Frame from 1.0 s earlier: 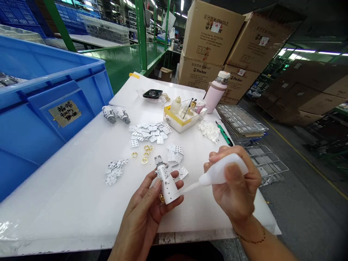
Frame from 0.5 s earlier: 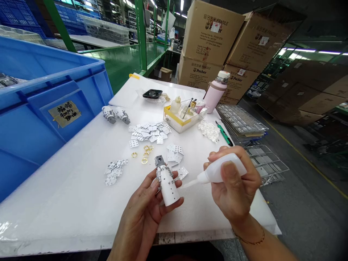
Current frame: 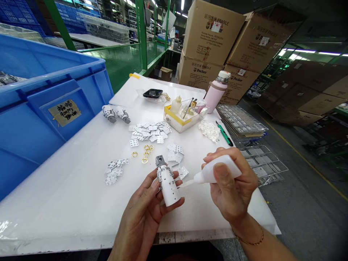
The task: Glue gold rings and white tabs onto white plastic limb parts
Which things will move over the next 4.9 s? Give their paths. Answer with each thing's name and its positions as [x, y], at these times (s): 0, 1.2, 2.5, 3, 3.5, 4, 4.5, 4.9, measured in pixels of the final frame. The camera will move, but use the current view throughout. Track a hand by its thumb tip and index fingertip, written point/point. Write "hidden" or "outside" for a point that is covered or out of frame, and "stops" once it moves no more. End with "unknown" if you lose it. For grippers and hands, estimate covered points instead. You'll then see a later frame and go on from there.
white plastic limb part with gold ring: [166, 182] [166, 182] [165, 181] [157, 181] stops
white glue bottle: [217, 170] [217, 171] [218, 174] [222, 143] [219, 154] stops
large white tab: [183, 173] [183, 173] [183, 173] [183, 173] [183, 173] [184, 173] [187, 172] [193, 169]
left hand: [162, 177]/[166, 166] [163, 177]/[167, 167] [161, 177]/[165, 168] [153, 181]/[158, 169] [152, 179]/[154, 170] [153, 178]/[156, 173] [157, 177]/[158, 171] [154, 178]/[158, 167]
right hand: [216, 165]/[208, 164] [215, 164]/[208, 165] [216, 168]/[207, 167] [224, 143]/[221, 148] [216, 158]/[222, 146] [176, 179]/[184, 173] [182, 178]/[191, 175] [197, 171]/[195, 176]

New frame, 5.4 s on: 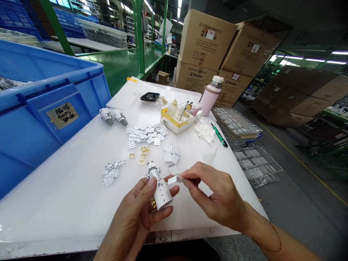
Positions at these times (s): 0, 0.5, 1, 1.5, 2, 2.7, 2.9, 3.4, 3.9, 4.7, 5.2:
white plastic limb part with gold ring: [159, 187] [160, 188] [161, 189] [161, 188] [161, 188] [161, 187] [161, 187] [161, 186] [157, 183] [140, 180] [146, 176]
large white tab: [174, 181] [160, 191] [160, 190] [160, 190] [159, 190] [159, 189] [159, 189] [163, 194] [162, 195] hidden hidden
white patterned tab: hidden hidden hidden hidden hidden hidden hidden hidden hidden [162, 143] [154, 174]
left hand: [163, 181]/[163, 179] [161, 179]/[162, 178] [163, 179]/[165, 175] [162, 178]/[164, 175] [163, 177]/[164, 174] [164, 176]/[165, 172] [165, 176]/[165, 173] [164, 179]/[166, 173] [160, 188]/[156, 169] [141, 184]/[144, 170] [148, 180]/[149, 175]
right hand: [188, 184]/[181, 183] [176, 194]/[163, 195] [177, 194]/[165, 195] [180, 191]/[167, 193] [180, 192]/[166, 194] [177, 189]/[168, 195] [175, 189]/[168, 193] [177, 202]/[174, 205] [167, 162]/[166, 162] [164, 144]/[163, 147] [165, 182]/[157, 178]

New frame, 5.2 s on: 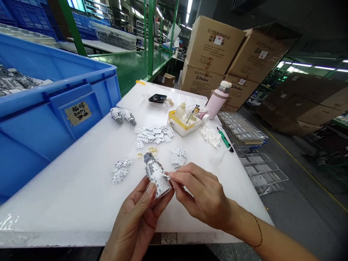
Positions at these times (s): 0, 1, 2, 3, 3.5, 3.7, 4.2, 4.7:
white plastic limb part with gold ring: [157, 176] [158, 177] [174, 168] [169, 168] [172, 172] stops
white glue bottle: [216, 157] [216, 157] [216, 157] [216, 157] [227, 160] [225, 157] [225, 163] [224, 165]
white patterned tab: [166, 174] [165, 184] [171, 179] hidden hidden hidden hidden hidden
left hand: [159, 180]/[160, 175] [159, 177]/[160, 169] [169, 182]/[166, 182] [167, 178]/[163, 183] [169, 184]/[166, 183] unknown
right hand: [176, 183]/[168, 178] [180, 192]/[166, 188] [169, 185]/[177, 172] [228, 159]/[236, 152] [230, 154]/[228, 163] [229, 150]/[222, 155] [224, 159]/[216, 158] [224, 162]/[217, 160]

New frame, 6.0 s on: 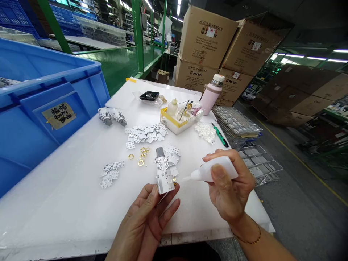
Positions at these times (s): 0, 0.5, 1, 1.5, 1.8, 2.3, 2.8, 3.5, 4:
white plastic limb part with gold ring: [164, 173] [160, 174] [117, 181] [77, 191] [87, 185] [112, 180] [135, 174] [131, 177] [137, 178]
white glue bottle: [215, 170] [216, 149] [208, 157] stops
small white patterned tab: hidden hidden hidden [116, 166] [130, 163] [138, 174] [136, 179] [132, 189] [142, 190]
left hand: [164, 188]/[161, 185] [156, 195]/[155, 187] [114, 200]/[113, 193] [80, 222]/[79, 192] [88, 211]/[89, 195] unknown
right hand: [215, 167]/[206, 164] [213, 151]/[211, 151] [226, 152]/[232, 144] [116, 168]/[118, 170] [130, 164]/[133, 168] [146, 178]/[141, 176] [150, 183]/[139, 180] [147, 199]/[132, 194] [143, 192]/[148, 173]

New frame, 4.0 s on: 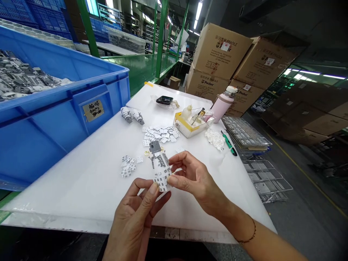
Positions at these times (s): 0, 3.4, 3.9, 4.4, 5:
white glue bottle: [219, 161] [219, 161] [219, 161] [219, 161] [231, 159]
white plastic limb part with grey tip: [137, 117] [137, 117] [137, 117] [139, 117] [169, 180]

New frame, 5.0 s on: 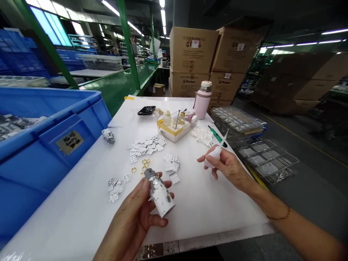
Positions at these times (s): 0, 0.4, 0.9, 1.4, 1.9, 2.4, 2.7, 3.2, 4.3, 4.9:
white glue bottle: [214, 155] [207, 163] [216, 167] [211, 174] [210, 176] [209, 176] [211, 179] [209, 180] [201, 159] [201, 159]
white plastic limb part with grey tip: [160, 194] [167, 197] [171, 198] [173, 199] [173, 199] [172, 199] [172, 198] [171, 198] [143, 206] [147, 207]
left hand: [154, 180]/[160, 174] [159, 184]/[163, 176] [162, 183]/[166, 177] [164, 183]/[167, 177] [163, 183]/[167, 177] [165, 185]/[167, 177] [164, 186]/[166, 177] [163, 184]/[166, 178] [125, 198]/[131, 189] [121, 205]/[132, 192]
right hand: [205, 156]/[202, 158] [204, 155]/[205, 166] [208, 158]/[200, 164] [201, 168]/[195, 172] [199, 171]/[194, 173] [202, 171]/[196, 173] [206, 176]/[198, 177] [201, 177]/[196, 178] [212, 157]/[216, 152] [150, 165]/[147, 167]

